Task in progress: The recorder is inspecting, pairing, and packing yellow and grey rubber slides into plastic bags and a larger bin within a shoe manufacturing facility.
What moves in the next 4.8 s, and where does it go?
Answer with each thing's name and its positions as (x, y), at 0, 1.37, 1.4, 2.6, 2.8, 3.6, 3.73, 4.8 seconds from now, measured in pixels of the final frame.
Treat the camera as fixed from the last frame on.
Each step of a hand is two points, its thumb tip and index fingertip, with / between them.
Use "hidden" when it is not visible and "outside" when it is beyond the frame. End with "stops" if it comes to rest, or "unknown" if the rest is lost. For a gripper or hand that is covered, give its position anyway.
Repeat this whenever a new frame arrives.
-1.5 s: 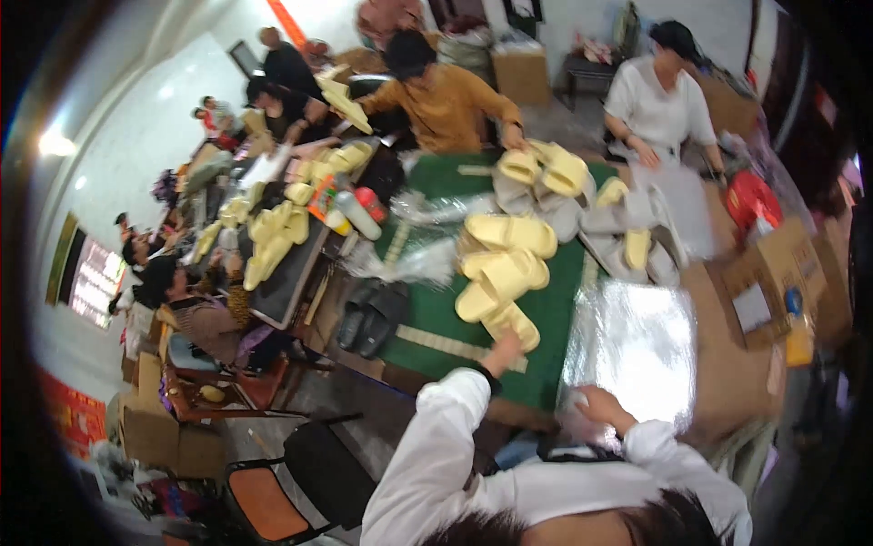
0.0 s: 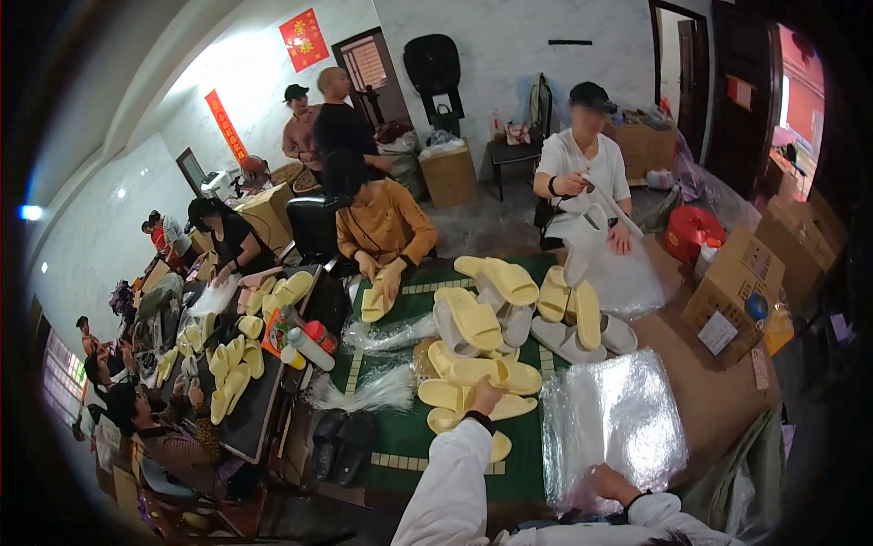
yellow rubber slide: (495, 374) (596, 408) (594, 408) (597, 418) (593, 416) (601, 435) (601, 435) (615, 428)
yellow rubber slide: (475, 400) (626, 442) (623, 442) (644, 424) (637, 423) (635, 421) (637, 423) (646, 411)
left hand: (509, 387)/(494, 375) (595, 422)/(611, 421) (594, 422)/(609, 421) (597, 424)/(601, 431) (596, 425)/(601, 430) (596, 467)/(589, 466) (591, 470)/(582, 472) (595, 486)/(600, 469)
right hand: (591, 484)/(592, 473) (643, 450)/(628, 434) (644, 448)/(628, 433) (649, 431)/(646, 416) (643, 437)/(644, 416) (643, 423)/(649, 411) (638, 429)/(647, 416) (624, 432)/(625, 425)

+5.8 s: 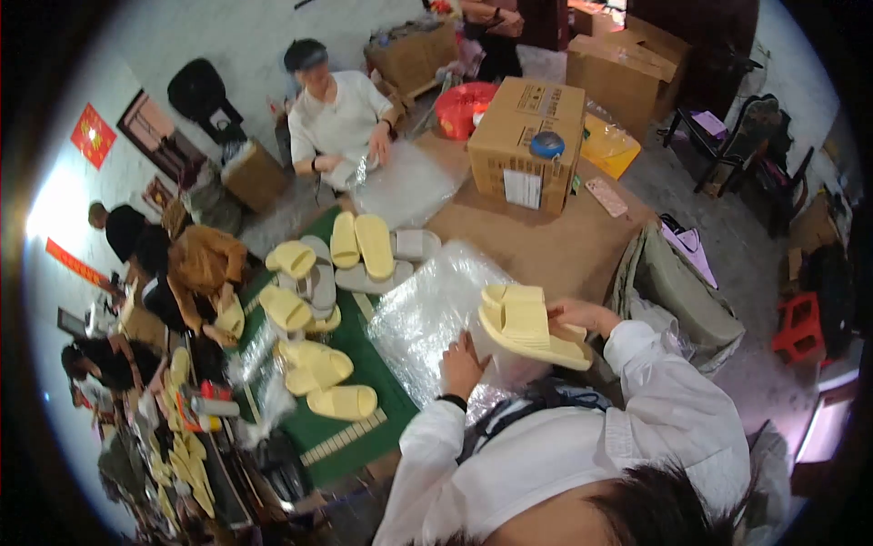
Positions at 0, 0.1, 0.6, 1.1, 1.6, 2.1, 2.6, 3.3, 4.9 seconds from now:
yellow rubber slide: (532, 334) (542, 329) (563, 349) (566, 344) (559, 367) (536, 361) (550, 353) (483, 332) (529, 274)
yellow rubber slide: (525, 304) (528, 305) (540, 322) (544, 314) (525, 339) (527, 315) (547, 307) (547, 309) (540, 254)
clear plastic bag: (450, 325) (450, 325) (450, 325) (449, 326) (458, 324) (448, 326) (445, 321) (485, 311) (545, 265)
left hand: (488, 358)/(467, 334) (489, 360)/(464, 334) (492, 390)/(478, 354) (490, 384)/(478, 356) (472, 352)/(467, 337) (481, 341)/(479, 329) (499, 351)/(494, 335) (507, 347)/(507, 320) (469, 470)/(462, 471)
right hand: (550, 326)/(534, 319) (561, 324)/(544, 319) (578, 337)/(559, 334) (581, 330)/(565, 327) (564, 347)/(552, 347) (545, 341)/(544, 340) (547, 344)/(547, 343) (505, 344)/(506, 332) (552, 275)/(539, 255)

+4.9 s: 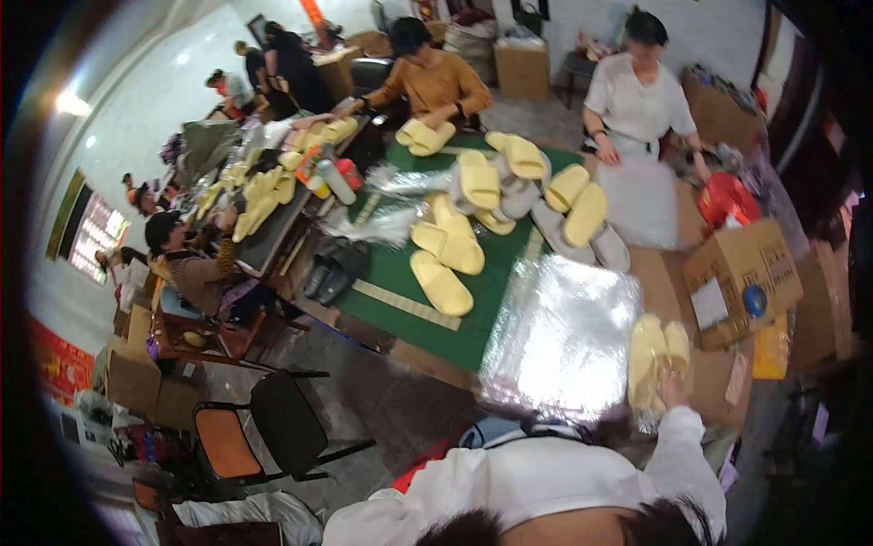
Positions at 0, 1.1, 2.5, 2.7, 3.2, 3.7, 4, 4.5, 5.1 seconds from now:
yellow rubber slide: (447, 247) (447, 247) (460, 265) (476, 284) (534, 345) (550, 363) (555, 364) (553, 360) (591, 342)
yellow rubber slide: (441, 283) (441, 283) (473, 311) (500, 331) (575, 358) (592, 354) (599, 361) (598, 360) (632, 347)
left hand: (453, 424)/(447, 418) (411, 445)/(411, 439) (471, 297)/(469, 280) (494, 316)/(491, 301) (552, 363)/(553, 354) (512, 399)/(515, 396) (515, 421)/(512, 424) (527, 442)/(523, 440) (525, 443)/(527, 437)
right hand: (657, 382)/(667, 359) (563, 367)/(559, 364) (550, 399)/(553, 378) (543, 385)/(553, 360) (593, 349)/(604, 333) (595, 365)/(605, 359) (566, 382)/(576, 372) (563, 378)/(573, 370) (594, 366)/(603, 359)

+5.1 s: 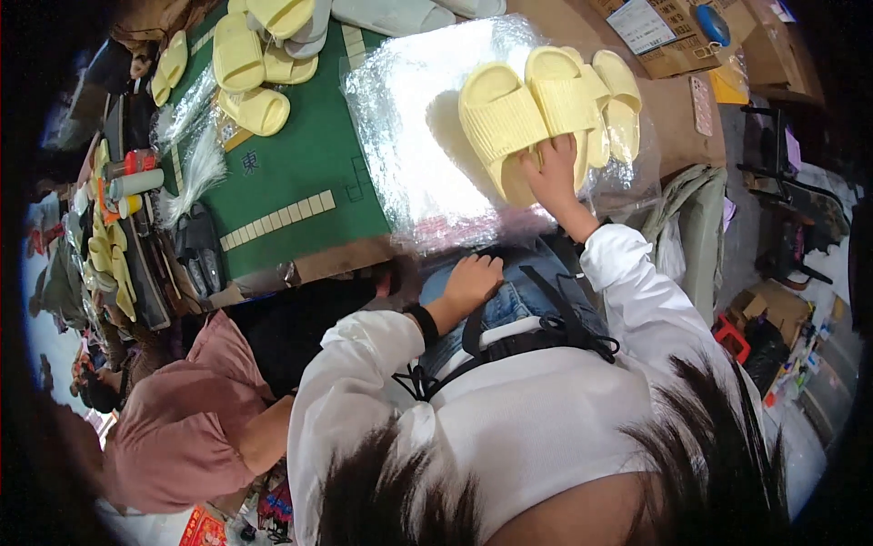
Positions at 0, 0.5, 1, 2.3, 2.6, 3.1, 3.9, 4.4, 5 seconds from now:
yellow rubber slide: (502, 130) (543, 172) (583, 275) (530, 236) (542, 196) (495, 164) (487, 171) (493, 150) (497, 172)
yellow rubber slide: (562, 109) (567, 126) (569, 236) (537, 185) (567, 151) (535, 131) (532, 134) (536, 129) (523, 126)
clear plastic bag: (443, 136) (450, 128) (465, 120) (472, 112) (462, 121) (438, 117) (452, 122) (441, 115) (413, 109)
left hand: (496, 278)/(494, 271) (472, 230)/(487, 205) (467, 198)/(473, 182) (456, 143)/(455, 135) (486, 167)/(491, 147) (466, 175)/(470, 145) (469, 183)/(479, 152) (464, 183)/(473, 152) (438, 173)/(434, 153)
right hand: (523, 154)/(530, 139) (572, 173)/(564, 152) (591, 264)/(574, 253) (541, 209)/(535, 203) (544, 176)/(537, 161) (518, 152)/(512, 135) (511, 163)/(511, 152) (515, 135)/(518, 132) (515, 150)/(507, 137)

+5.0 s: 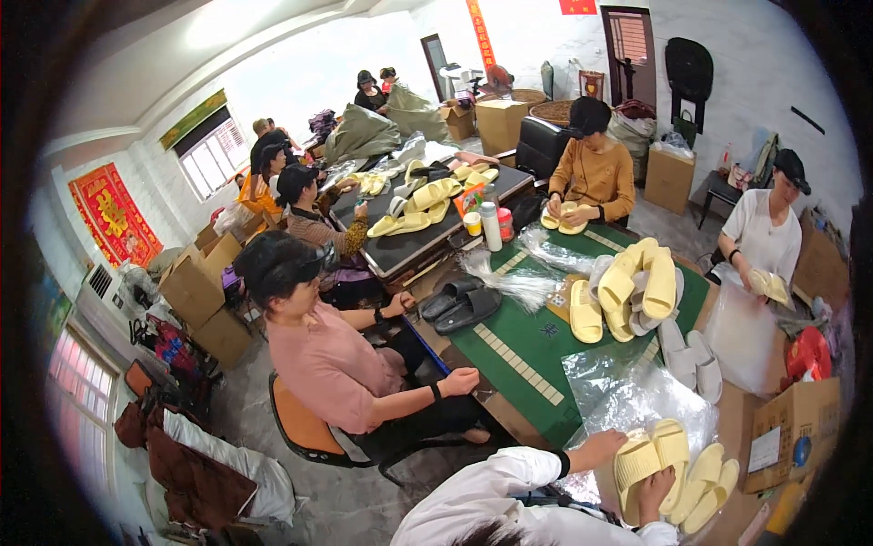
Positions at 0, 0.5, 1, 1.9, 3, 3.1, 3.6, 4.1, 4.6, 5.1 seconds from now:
yellow rubber slide: (636, 474) (616, 463) (627, 454) (626, 454) (621, 445) (621, 445) (626, 431) (638, 437) (633, 442) (613, 461)
yellow rubber slide: (670, 461) (652, 461) (663, 452) (660, 459) (656, 443) (656, 443) (654, 427) (663, 429) (661, 443) (639, 448)
left hand: (613, 449)/(622, 438) (622, 451)/(633, 440) (627, 460)/(638, 453) (611, 460)/(634, 442) (620, 473)/(644, 455) (620, 474)/(645, 457) (623, 467)/(649, 451) (621, 472)/(645, 460) (616, 446)/(635, 431) (605, 416)/(607, 406)
right hand: (650, 474)/(654, 464) (627, 475)/(633, 470) (638, 468)/(646, 455) (635, 466)/(642, 459) (624, 466)/(643, 453) (624, 466)/(641, 453) (618, 460)/(634, 444) (627, 456)/(642, 443) (641, 458)/(649, 449) (622, 471)/(629, 453)

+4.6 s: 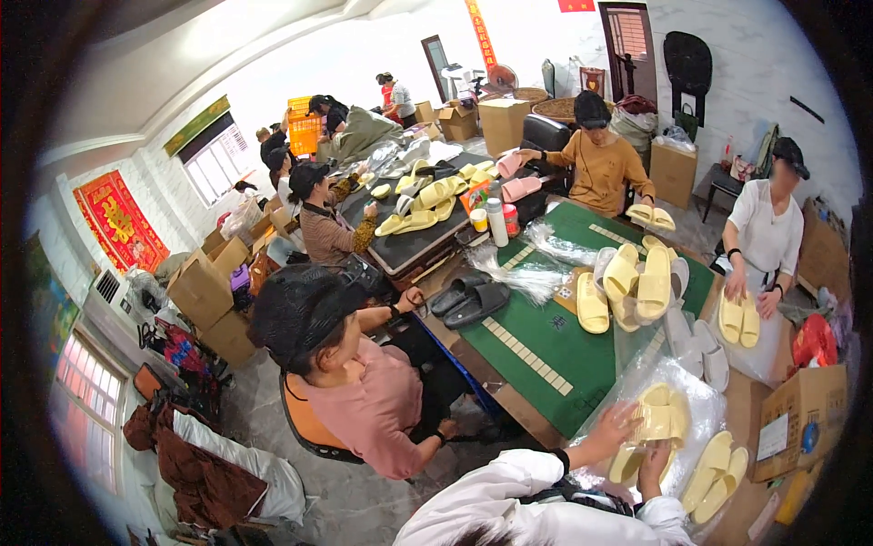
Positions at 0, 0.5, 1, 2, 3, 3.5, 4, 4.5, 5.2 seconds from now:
yellow rubber slide: (641, 430) (622, 449) (610, 453) (605, 457) (611, 451) (630, 465) (638, 487) (635, 480) (625, 484)
yellow rubber slide: (670, 430) (647, 436) (635, 440) (636, 449) (631, 438) (667, 446) (676, 470) (672, 465) (660, 467)
left hand: (625, 433)/(643, 417) (612, 404)/(614, 394) (591, 391)/(591, 387) (579, 402)/(574, 395) (596, 408)/(600, 396) (616, 408)/(619, 402) (645, 399)/(651, 394) (631, 395)/(626, 395) (621, 399)/(619, 383)
right hand: (649, 446)/(658, 437) (631, 459)/(637, 441) (620, 464)/(622, 449) (618, 454)/(619, 443) (626, 448)/(625, 439) (647, 465)/(651, 453) (653, 487)/(657, 481) (650, 480)/(652, 473) (640, 481)/(643, 471)

